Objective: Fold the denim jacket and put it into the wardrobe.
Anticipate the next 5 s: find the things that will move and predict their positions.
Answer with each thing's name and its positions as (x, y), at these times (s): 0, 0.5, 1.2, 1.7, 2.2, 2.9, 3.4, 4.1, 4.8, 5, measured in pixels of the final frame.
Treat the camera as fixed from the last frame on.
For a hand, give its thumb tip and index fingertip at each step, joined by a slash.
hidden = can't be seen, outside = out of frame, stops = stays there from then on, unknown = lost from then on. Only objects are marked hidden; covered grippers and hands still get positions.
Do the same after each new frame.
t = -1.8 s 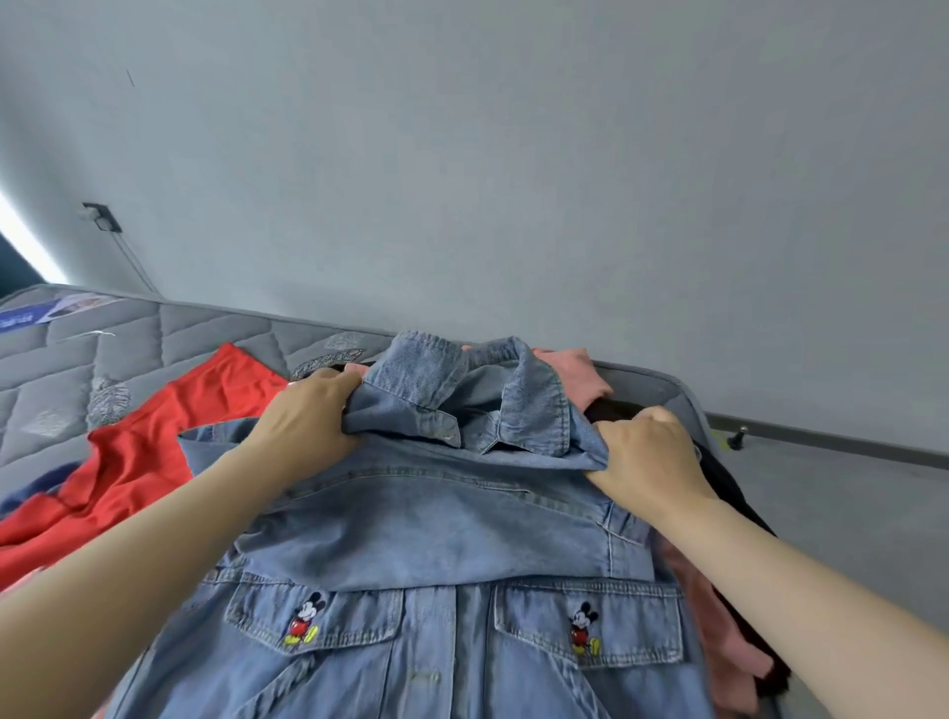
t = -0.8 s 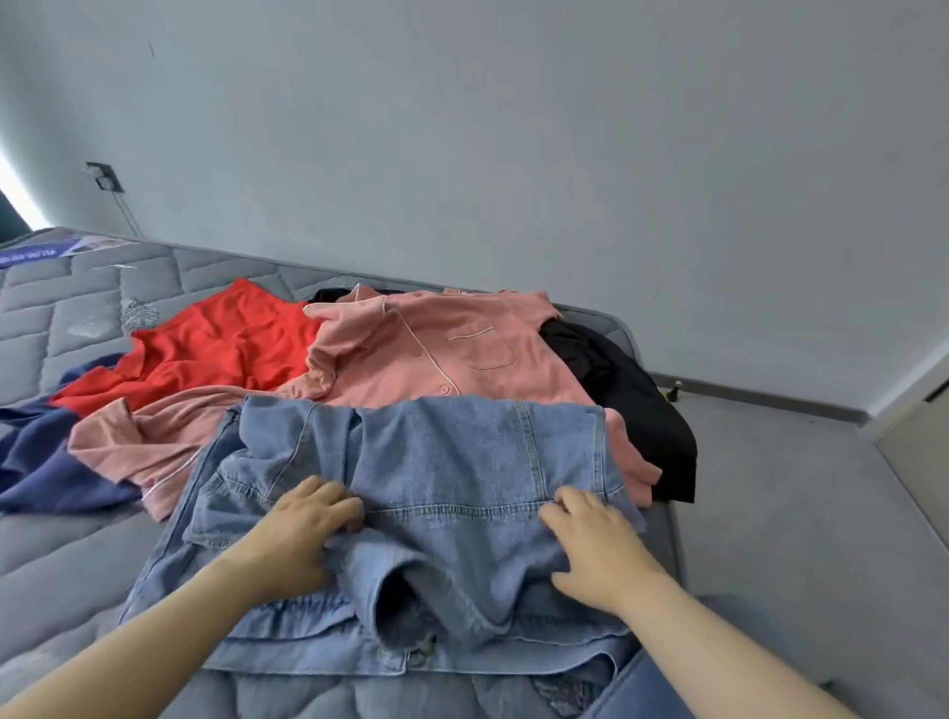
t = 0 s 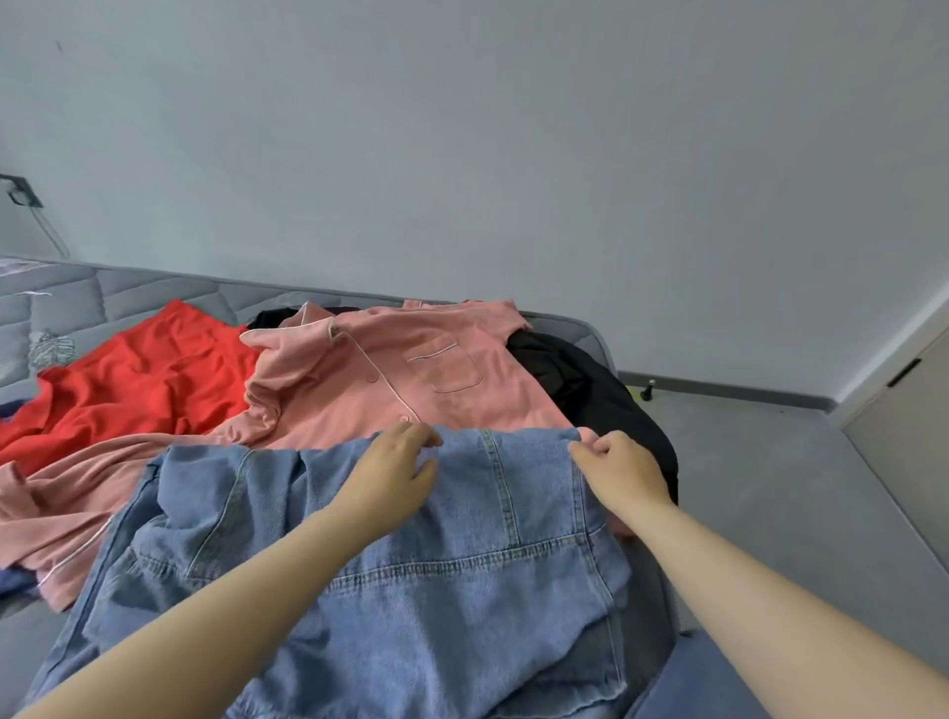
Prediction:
blue denim jacket: (393, 578) (442, 539) (406, 522) (367, 543) (346, 551) (342, 550) (338, 564) stops
left hand: (427, 457)/(440, 444) (514, 427)/(472, 431) (392, 409)/(381, 399) (265, 444)/(245, 453) (228, 449)/(167, 463) (191, 421)/(182, 454) (120, 473)/(136, 481) (159, 418)/(169, 450) (137, 457)/(111, 483) (163, 521)/(133, 539)
right hand: (573, 441)/(589, 460) (553, 448)/(549, 447) (520, 431)/(538, 392) (364, 471)/(377, 427) (358, 476)/(387, 430) (343, 490)/(376, 441) (325, 505)/(357, 454) (287, 571)/(295, 523) (291, 548)/(295, 510) (314, 524)/(316, 515)

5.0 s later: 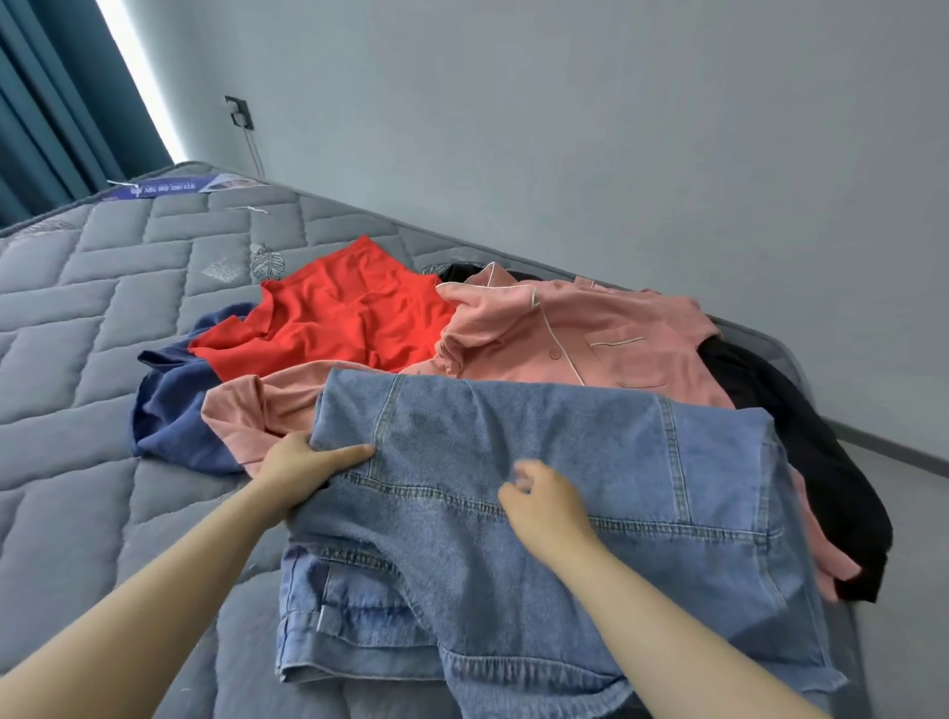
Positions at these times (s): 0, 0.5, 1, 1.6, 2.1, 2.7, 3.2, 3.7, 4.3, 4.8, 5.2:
blue denim jacket: (519, 534) (594, 572) (733, 580) (718, 562) (692, 546) (687, 544) (699, 547) (758, 564) outside outside hidden
left hand: (379, 449)/(348, 455) (519, 435)/(501, 402) (792, 435)/(780, 432) (683, 473)/(708, 476) (636, 399)/(624, 375) (634, 397)/(605, 399) (652, 463)/(582, 459) (705, 488)/(648, 442) outside outside unknown
right hand: (506, 491)/(503, 480) (626, 524)/(636, 482) (906, 598)/(890, 557) (792, 529)/(801, 527) (812, 492)/(813, 506) (789, 425)/(773, 450) (808, 496)/(792, 483) (862, 549)/(847, 540) outside outside unknown

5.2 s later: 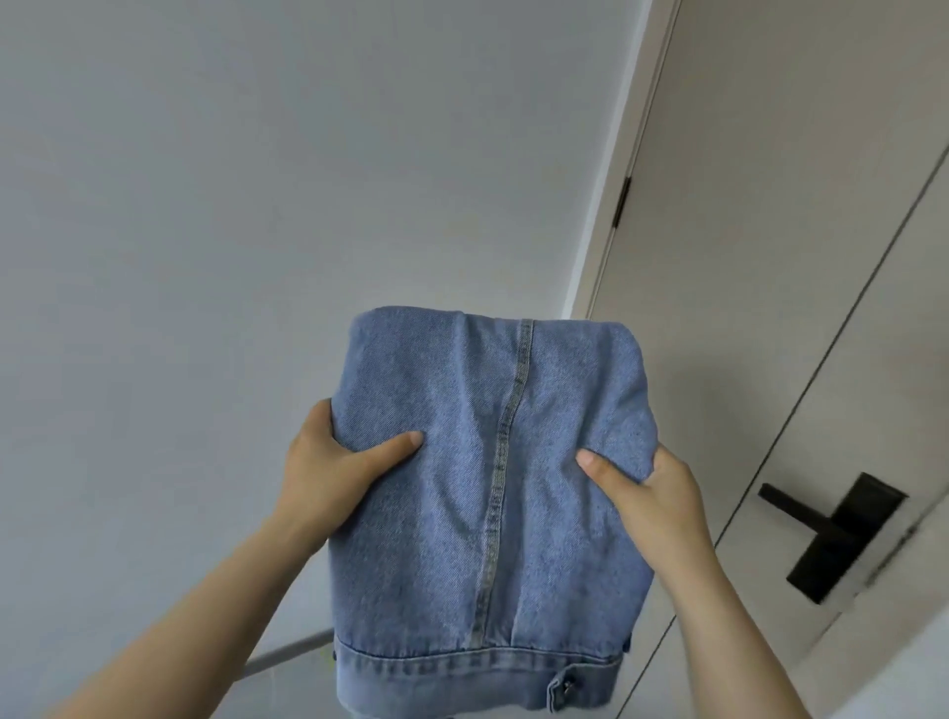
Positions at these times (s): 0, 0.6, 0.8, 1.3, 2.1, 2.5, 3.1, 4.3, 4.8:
blue denim jacket: (489, 511) (748, 357) (823, 365) outside hidden hidden hidden hidden hidden
left hand: (418, 437)/(365, 407) (691, 213)/(620, 191) (749, 237)/(703, 203) outside/(935, 275) unknown
right hand: (580, 454)/(592, 445) outside outside outside unknown

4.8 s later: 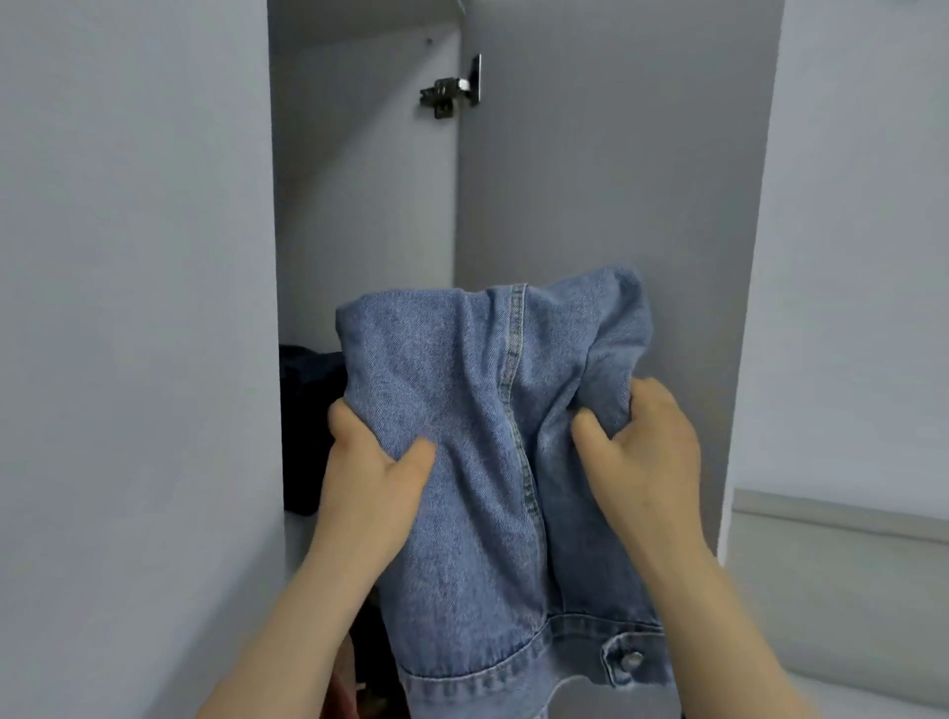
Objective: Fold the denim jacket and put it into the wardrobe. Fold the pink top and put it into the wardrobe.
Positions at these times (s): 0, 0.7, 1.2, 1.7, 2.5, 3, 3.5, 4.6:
blue denim jacket: (507, 489) (416, 347) (353, 375) (332, 396) (307, 361) (312, 350) (312, 350) hidden
left hand: (420, 436)/(377, 410) (338, 315)/(271, 284) (276, 338)/(214, 308) (304, 382)/(204, 350) (278, 328)/(214, 299) (370, 342)/(350, 312) (515, 454)/(510, 404) outside
right hand: (585, 415)/(602, 428) (449, 268)/(453, 275) (373, 324)/(379, 323) (361, 368)/(366, 361) (323, 319)/(319, 299) (426, 335)/(424, 303) (572, 455)/(568, 405) outside

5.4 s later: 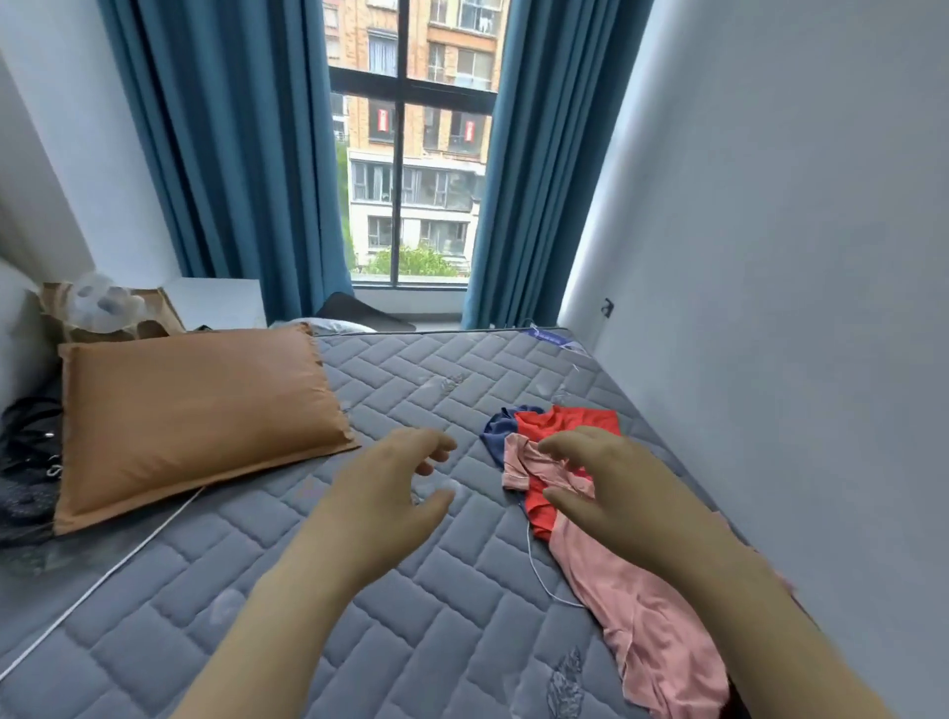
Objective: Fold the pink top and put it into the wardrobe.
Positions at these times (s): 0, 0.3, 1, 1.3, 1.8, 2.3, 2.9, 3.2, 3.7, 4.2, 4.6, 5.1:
pink button-up top: (638, 600) (638, 600) (638, 600) (638, 600) (638, 600) (638, 600) (638, 600) (638, 600) (628, 574) (625, 575) (627, 575) (626, 598)
left hand: (453, 482)/(462, 440) (583, 501)/(595, 469) (817, 586)/(825, 561) (869, 614)/(879, 595) (863, 617)/(871, 608) (726, 604)/(737, 599) (621, 528)/(627, 520) (610, 497)/(604, 484) (616, 492)/(602, 483) (614, 493)/(609, 496) (632, 495)/(621, 498) (623, 530)/(619, 529)
right hand: (546, 486)/(534, 449) (685, 539)/(671, 500) (914, 635)/(895, 602) outside outside (798, 643)/(795, 627) (670, 583)/(671, 571) (658, 564)/(661, 554) (652, 567)/(653, 557) (658, 572)/(659, 561) (667, 564)/(667, 554) (664, 566)/(665, 556)

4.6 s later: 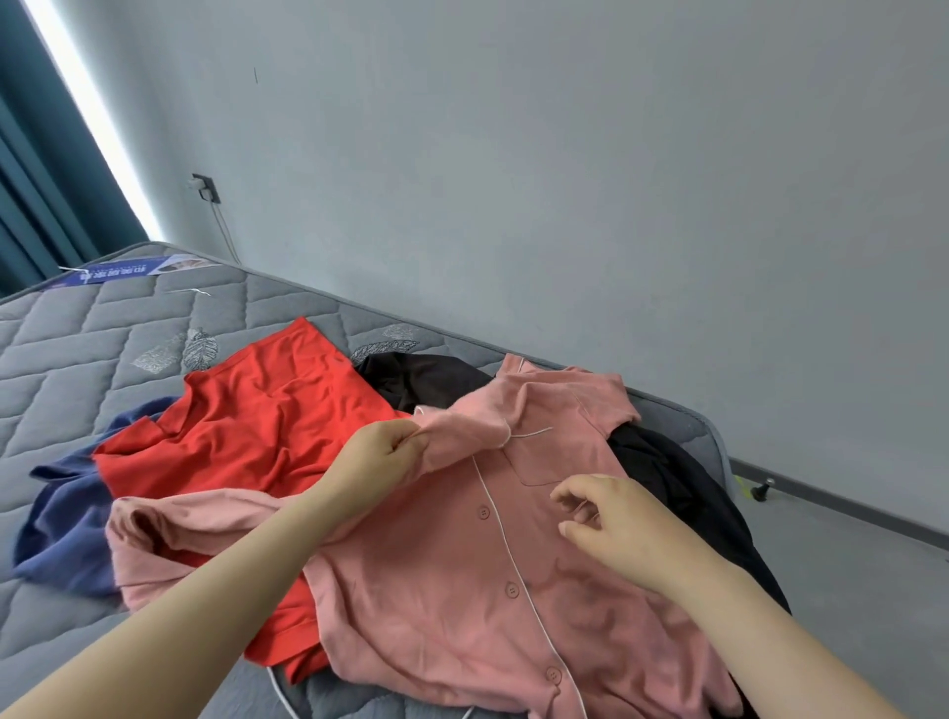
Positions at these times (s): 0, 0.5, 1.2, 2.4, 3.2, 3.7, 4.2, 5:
pink button-up top: (489, 549) (504, 570) (503, 599) (824, 87) hidden hidden (593, 439) (542, 552)
left hand: (419, 440)/(406, 467) (448, 516)/(438, 511) (398, 588)/(371, 595) outside unknown
right hand: (561, 522)/(545, 500) (554, 522)/(539, 500) (517, 527)/(529, 504) outside unknown

